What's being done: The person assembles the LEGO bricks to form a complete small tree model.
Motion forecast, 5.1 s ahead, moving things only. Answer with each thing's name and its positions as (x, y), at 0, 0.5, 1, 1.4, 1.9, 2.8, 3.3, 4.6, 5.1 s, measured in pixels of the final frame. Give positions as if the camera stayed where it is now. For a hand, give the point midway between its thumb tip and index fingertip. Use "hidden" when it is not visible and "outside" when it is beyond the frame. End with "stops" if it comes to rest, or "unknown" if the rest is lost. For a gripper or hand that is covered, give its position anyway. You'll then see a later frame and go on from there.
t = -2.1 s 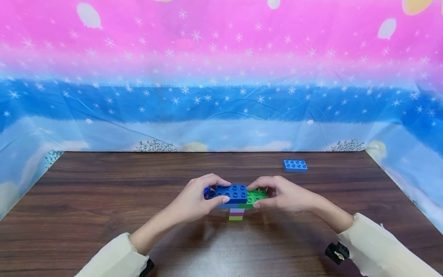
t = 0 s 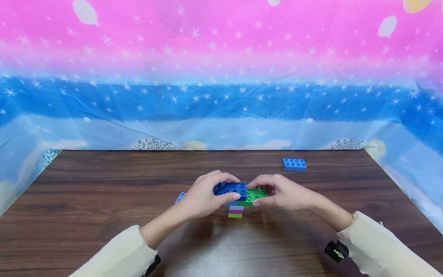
left hand: (235, 187) (234, 187) (234, 187) (219, 188) (219, 189) (219, 187) (221, 185) (223, 183) (221, 181)
right hand: (244, 194) (244, 193) (245, 194) (244, 189) (239, 183) stops

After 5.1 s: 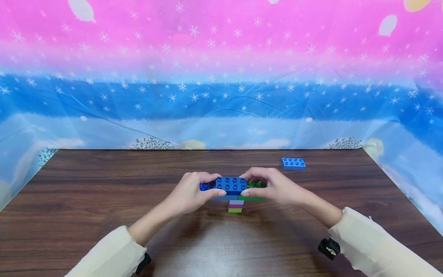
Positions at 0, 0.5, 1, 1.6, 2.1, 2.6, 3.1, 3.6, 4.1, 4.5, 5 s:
light blue 2x2 brick: hidden hidden hidden hidden hidden (185, 210) (184, 202) (181, 201) (200, 173) (231, 174) (249, 179)
left hand: (220, 181) (220, 182) (218, 182) (217, 182) (218, 180) (214, 180) (184, 193) (180, 196) (197, 173) (226, 173) (244, 176)
right hand: (236, 186) (236, 186) (236, 186) (236, 185) (243, 186) (253, 188) stops

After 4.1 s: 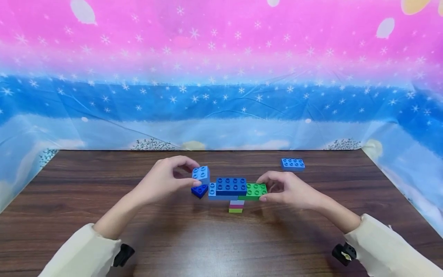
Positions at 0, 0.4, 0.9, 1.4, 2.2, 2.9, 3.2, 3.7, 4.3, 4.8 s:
light blue 2x2 brick: (201, 175) (232, 176) (248, 181) (256, 181) (255, 186) stops
left hand: (197, 175) (226, 175) (244, 178) (249, 177) (248, 184) (247, 184) (245, 183) (245, 184) (244, 183) (229, 182)

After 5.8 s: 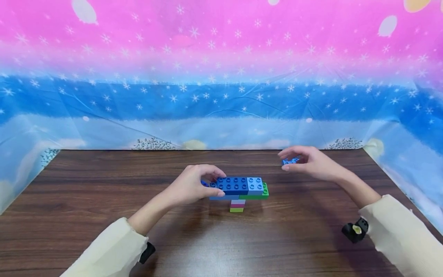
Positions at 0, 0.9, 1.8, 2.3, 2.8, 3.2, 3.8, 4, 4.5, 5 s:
light blue 2x4 brick: (291, 162) (295, 168) (263, 167) (244, 176) (242, 179) stops
right hand: (273, 162) (287, 166) (260, 168) (240, 176) (236, 178) (237, 178) (238, 178) (238, 178) (245, 177) (246, 177)

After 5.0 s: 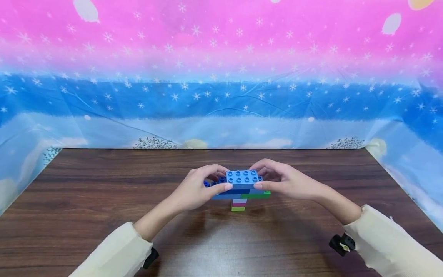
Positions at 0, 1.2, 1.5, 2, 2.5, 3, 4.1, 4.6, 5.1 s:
dark blue 2x2 brick: (206, 184) (206, 184) (206, 184) (201, 188) (197, 175) (227, 168) (244, 173) stops
left hand: (227, 177) (218, 169) (203, 172) (199, 184) (195, 172) (223, 166) (240, 172) stops

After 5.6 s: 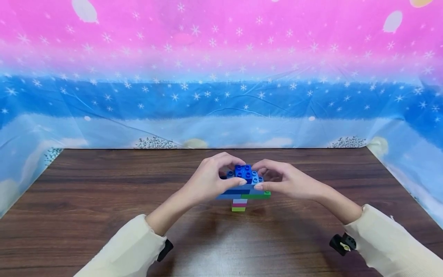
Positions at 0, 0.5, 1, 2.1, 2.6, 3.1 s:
dark blue 2x4 brick: (235, 192) (234, 192) (234, 193) (234, 192) (234, 191) (231, 182)
light blue 2x2 brick: (257, 192) (257, 192) (257, 191) (258, 190) (257, 191) (253, 181)
light blue 2x4 brick: (244, 186) (243, 186) (243, 187) (243, 186) (243, 185) (239, 173)
dark blue 2x2 brick: (243, 174) (242, 173) (242, 174) (243, 173) (243, 174) (239, 162)
left hand: (240, 171) (237, 169) (231, 175) (229, 177) (225, 179) (213, 180)

